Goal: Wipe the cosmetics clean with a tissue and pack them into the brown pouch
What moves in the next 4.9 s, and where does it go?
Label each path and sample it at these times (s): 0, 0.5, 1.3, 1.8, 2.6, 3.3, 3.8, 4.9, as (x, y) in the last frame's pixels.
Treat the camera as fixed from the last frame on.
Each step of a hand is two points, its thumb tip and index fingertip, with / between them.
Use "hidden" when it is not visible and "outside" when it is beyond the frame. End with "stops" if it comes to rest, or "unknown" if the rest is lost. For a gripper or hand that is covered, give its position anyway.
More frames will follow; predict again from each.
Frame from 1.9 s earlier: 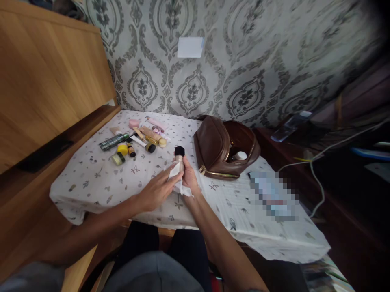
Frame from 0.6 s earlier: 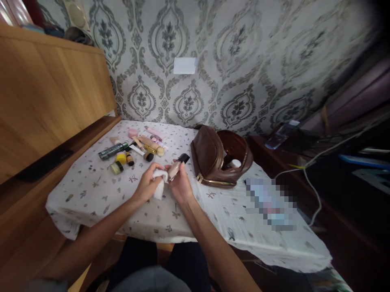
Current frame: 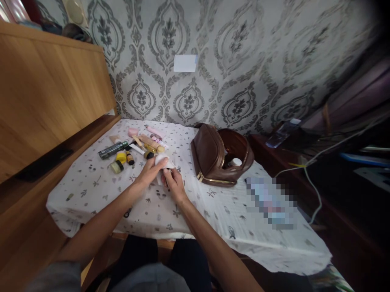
beige foundation bottle with black cap: (165, 173) (175, 168) (202, 168) (243, 149) hidden hidden hidden hidden
white tissue: (162, 165) (163, 167) (181, 164) (176, 170) (177, 173) stops
left hand: (167, 159)/(167, 163) (165, 159)/(168, 164) (191, 167)/(189, 163) (181, 163)/(179, 166) (182, 165)/(180, 169) (182, 167)/(180, 169) stops
right hand: (164, 169)/(163, 173) (175, 164)/(173, 166) (206, 173)/(204, 165) (244, 152)/(241, 144) (240, 155)/(234, 150) (240, 149)/(228, 143) (243, 160)/(239, 161) (243, 160)/(236, 159)

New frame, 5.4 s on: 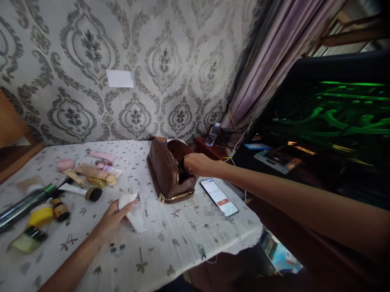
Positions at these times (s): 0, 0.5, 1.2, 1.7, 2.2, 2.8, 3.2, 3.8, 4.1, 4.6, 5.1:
white tissue: (132, 211) (131, 211) (132, 211) (132, 211) (132, 211) (133, 212) (134, 214) (17, 193) (22, 204) (9, 206) (84, 210)
tall green bottle: (26, 206) (26, 206) (26, 206) (26, 206) (26, 206) (26, 206) (26, 206) (26, 206) (34, 197) (31, 191) (93, 213)
left hand: (136, 202)/(138, 201) (136, 203)/(138, 202) (137, 203)/(138, 203) (136, 203)/(138, 203) (136, 204)/(138, 202) (136, 204)/(138, 204) (136, 204)/(136, 204) (15, 197)/(20, 194) (23, 216)/(21, 207) (28, 211)/(36, 201) (81, 219)/(85, 199)
right hand: (190, 169)/(187, 170) (188, 175)/(190, 177) (187, 185)/(184, 187) (186, 185)/(181, 186) (192, 186)/(185, 183) (198, 183)/(186, 174) (146, 226)/(151, 229) (89, 205)/(90, 206) (84, 205)/(84, 203) (57, 221)/(58, 212) (96, 207)/(89, 213)

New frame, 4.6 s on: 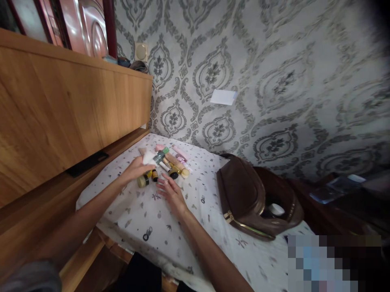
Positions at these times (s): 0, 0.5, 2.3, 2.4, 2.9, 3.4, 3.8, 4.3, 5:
white tissue: (149, 159) (177, 184) (173, 169) (179, 171) (194, 204) (188, 184) (192, 184) (196, 206) (192, 202)
tall green bottle: (158, 157) (181, 190) (182, 195) (183, 195) (194, 189) (191, 192) (189, 194) (195, 187) (195, 187)
left hand: (156, 166)/(155, 163) (175, 188)/(178, 177) (179, 171)/(180, 163) (181, 175)/(182, 165) (188, 207)/(198, 198) (184, 182)/(186, 169) (188, 181)/(189, 177) (193, 200)/(196, 182) (189, 197)/(189, 183)
right hand: (165, 180)/(162, 176) (184, 187)/(175, 188) (186, 193)/(177, 194) (187, 193)/(177, 194) (197, 188)/(184, 188) unknown

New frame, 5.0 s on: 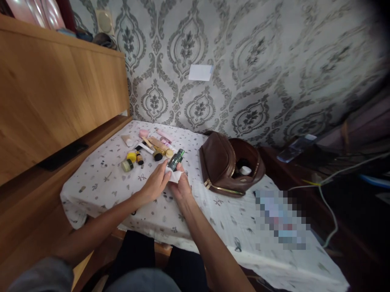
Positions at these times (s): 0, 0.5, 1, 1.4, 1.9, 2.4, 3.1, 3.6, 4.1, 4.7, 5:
white tissue: (174, 175) (158, 180) (166, 176) (173, 173) (157, 176) (156, 175) (149, 163) (147, 150) (171, 162) (155, 156) (152, 152)
tall green bottle: (175, 161) (163, 169) (161, 167) (158, 171) (161, 171) (160, 172) (164, 167) (163, 161) (170, 153) (172, 158) (171, 161)
left hand: (170, 171)/(170, 160) (158, 164)/(161, 171) unknown
right hand: (176, 162)/(174, 163) (167, 167)/(169, 164) (172, 166)/(172, 164) (168, 174)/(172, 173) (170, 170)/(171, 168) (170, 169)/(171, 171) (176, 167)/(177, 169) (173, 169)/(177, 172) (177, 166)/(180, 171) (185, 164)/(185, 165) (183, 165)/(184, 163)

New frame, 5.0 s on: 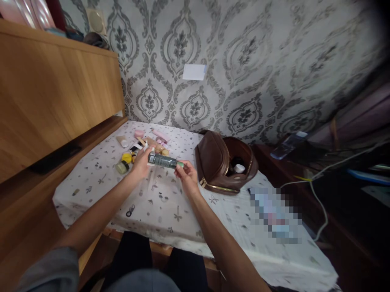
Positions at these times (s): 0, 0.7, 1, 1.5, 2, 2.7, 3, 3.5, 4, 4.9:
white tissue: (146, 152) (177, 172) (197, 173) (222, 163) (217, 163) stops
tall green bottle: (165, 161) (187, 172) (245, 166) (262, 149) (247, 147) (223, 149) (222, 143) (218, 145) stops
left hand: (153, 145)/(154, 146) (183, 179)/(184, 171) (202, 175)/(199, 177) (211, 156)/(228, 157) (205, 160)/(225, 156) (204, 161)/(227, 157) (204, 161)/(229, 157) (204, 162)/(227, 157) (203, 163)/(224, 158) (205, 162)/(224, 157)
right hand: (177, 165)/(178, 163) (190, 173)/(188, 168) (272, 161)/(267, 152) (279, 143)/(274, 135) (258, 139)/(253, 132) (225, 148)/(221, 140) (228, 133)/(228, 128) (222, 140)/(219, 135) unknown

